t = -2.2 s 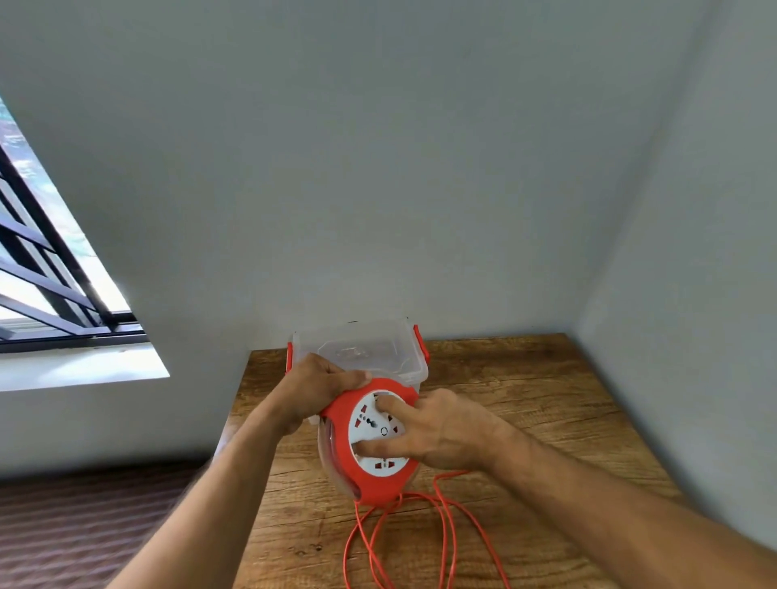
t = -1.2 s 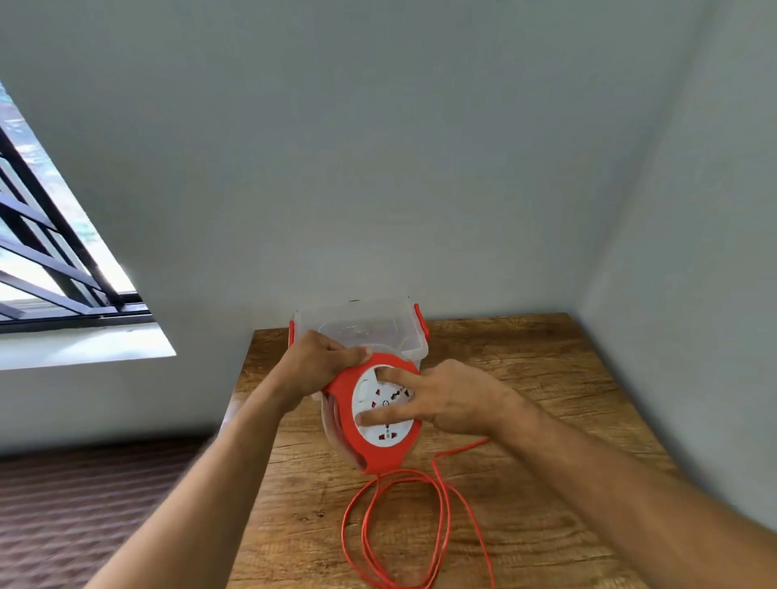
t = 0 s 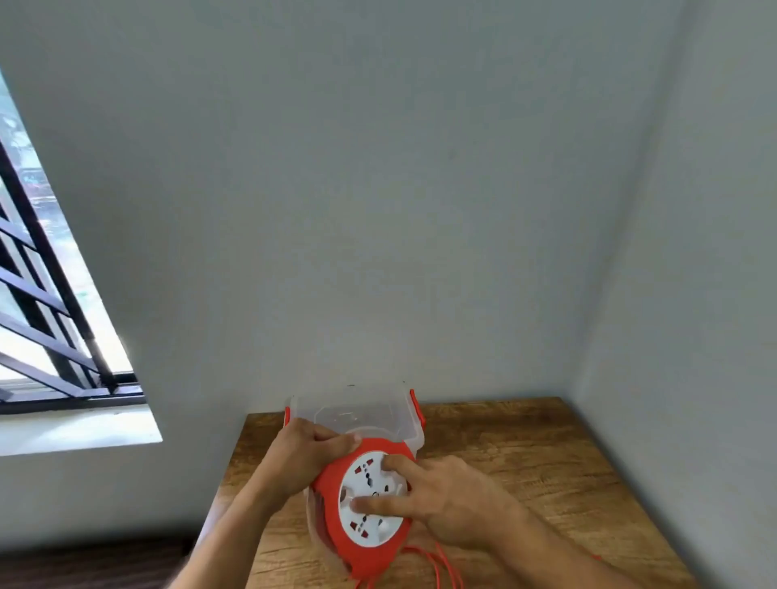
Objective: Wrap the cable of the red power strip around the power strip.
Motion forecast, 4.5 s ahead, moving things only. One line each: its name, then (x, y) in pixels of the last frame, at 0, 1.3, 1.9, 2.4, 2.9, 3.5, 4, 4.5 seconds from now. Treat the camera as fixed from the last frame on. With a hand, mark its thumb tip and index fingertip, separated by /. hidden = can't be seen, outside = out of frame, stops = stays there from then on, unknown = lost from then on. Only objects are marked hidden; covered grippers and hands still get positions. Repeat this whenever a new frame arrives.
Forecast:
red and white power strip reel: (367, 502) (369, 492) (382, 478) (363, 546) (386, 483) (369, 528) (374, 509) (376, 484)
left hand: (361, 431)/(348, 464) (366, 425)/(346, 460) (378, 438)/(370, 445) (383, 470)/(369, 477) (383, 437)/(375, 449) (379, 457)/(370, 468) (379, 438)/(369, 457) (361, 425)/(361, 447)
right hand: (406, 525)/(359, 504) (361, 507)/(357, 446) (380, 466)/(396, 454) (394, 544)/(334, 547) (373, 460)/(402, 447) (418, 523)/(360, 549) (377, 524)/(358, 464) (403, 493)/(392, 465)

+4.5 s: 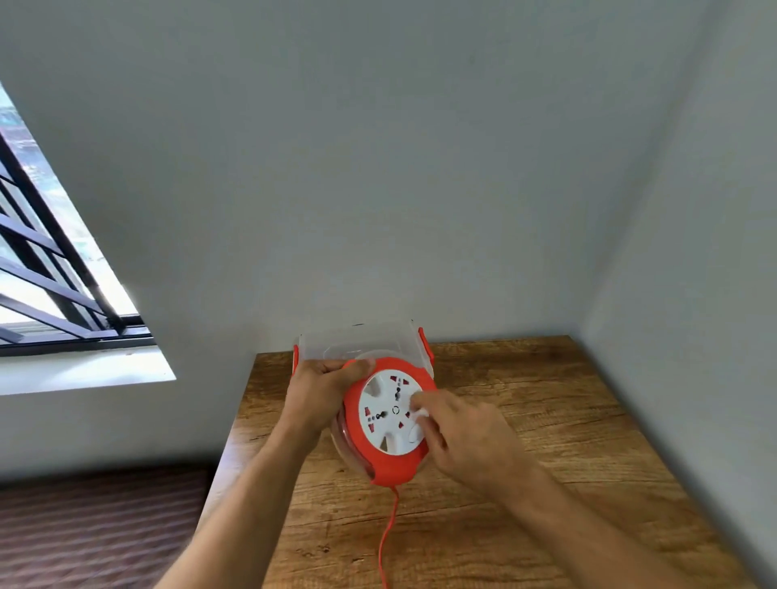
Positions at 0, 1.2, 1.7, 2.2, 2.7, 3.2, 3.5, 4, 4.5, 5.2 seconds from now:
red and white power strip reel: (388, 415) (393, 353) (386, 386) (378, 428) (382, 403) (393, 406) (384, 434) (356, 483) (358, 491) (383, 465)
left hand: (372, 360)/(373, 381) (370, 309)/(375, 328) (391, 329)/(385, 341) (396, 368)/(385, 378) (387, 348)/(382, 359) (379, 363)/(381, 371) (383, 379)/(379, 382) (384, 422)/(376, 428) (394, 431)/(389, 426) (366, 420)/(365, 429)
right hand: (416, 423)/(404, 397) (403, 356)/(398, 322) (419, 388)/(379, 392) (411, 413)/(375, 443) (383, 423)/(364, 379) (389, 410)/(397, 378) (415, 458)/(389, 443) unknown

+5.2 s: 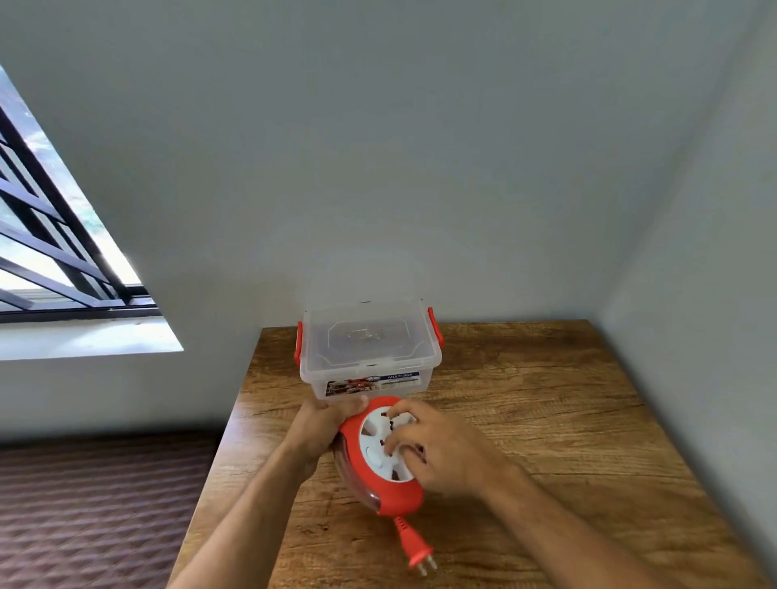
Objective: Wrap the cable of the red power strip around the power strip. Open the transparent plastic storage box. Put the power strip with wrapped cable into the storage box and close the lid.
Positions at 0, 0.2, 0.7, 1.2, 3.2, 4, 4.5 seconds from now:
red and white power strip reel: (385, 452) (400, 464) (404, 486) (403, 478) (403, 478) (403, 478) (403, 490)
transparent plastic storage box: (369, 357) (369, 357) (369, 357) (365, 358) (364, 364) (388, 350) (377, 361)
transparent plastic box lid: (368, 336) (368, 336) (368, 336) (358, 329) (397, 310) (507, 376) (518, 370)
left hand: (369, 403)/(369, 412) (371, 424)/(369, 451) (377, 437)/(367, 462) (317, 321)/(307, 329) (331, 368)/(337, 368) (318, 333)/(322, 348) (277, 367)/(303, 382)
right hand: (401, 448)/(383, 446) (412, 445)/(406, 420) (421, 414)/(424, 426) (425, 319)/(431, 322) (332, 306)/(331, 288) (569, 396)/(575, 387) (390, 460)/(381, 434)

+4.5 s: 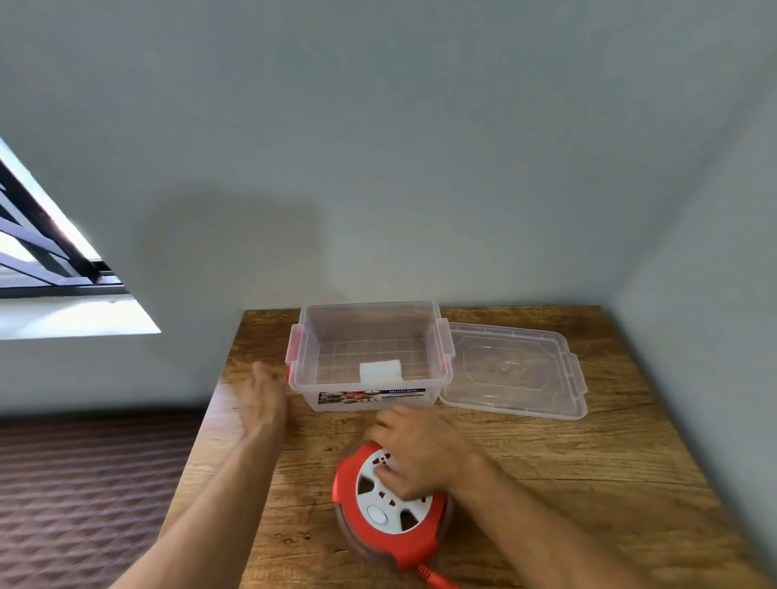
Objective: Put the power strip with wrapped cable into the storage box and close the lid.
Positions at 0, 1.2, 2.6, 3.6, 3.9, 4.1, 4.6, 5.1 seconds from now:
red and white power strip reel: (392, 499) (389, 333) (398, 370) (394, 364) stops
transparent plastic storage box: (370, 358) (370, 358) (370, 358) (389, 371) (387, 374) (384, 372) (385, 380) (386, 380)
transparent plastic box lid: (511, 370) (511, 370) (511, 370) (511, 370) (532, 369) (538, 363) (450, 256) (393, 324)
left hand: (254, 361)/(285, 375) (348, 320)/(335, 306) (342, 360)/(353, 344) (459, 402)/(429, 407) (435, 365)/(421, 398) (433, 363)/(417, 391) (374, 311)/(382, 327) (317, 334)/(334, 336)
right hand: (378, 467)/(369, 436) (397, 303)/(411, 318) (412, 335)/(422, 324) (476, 364)/(471, 359) (454, 399)/(456, 386) (464, 386)/(464, 381) (452, 264)/(461, 248) (463, 314)/(461, 303)

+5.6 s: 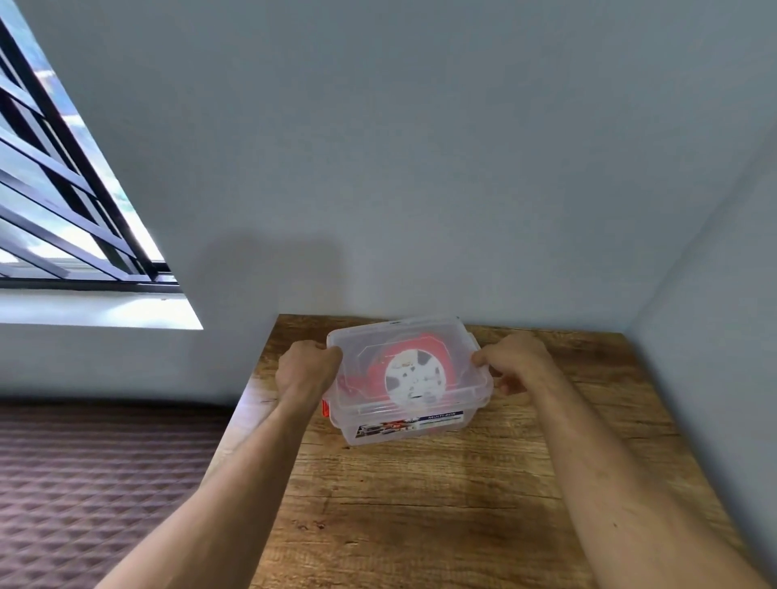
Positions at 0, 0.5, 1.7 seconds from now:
left hand: (328, 361)/(334, 373) (328, 354)/(334, 354) (328, 355)/(330, 361)
right hand: (472, 363)/(486, 367) (456, 365)/(466, 366) (462, 358)/(466, 359)

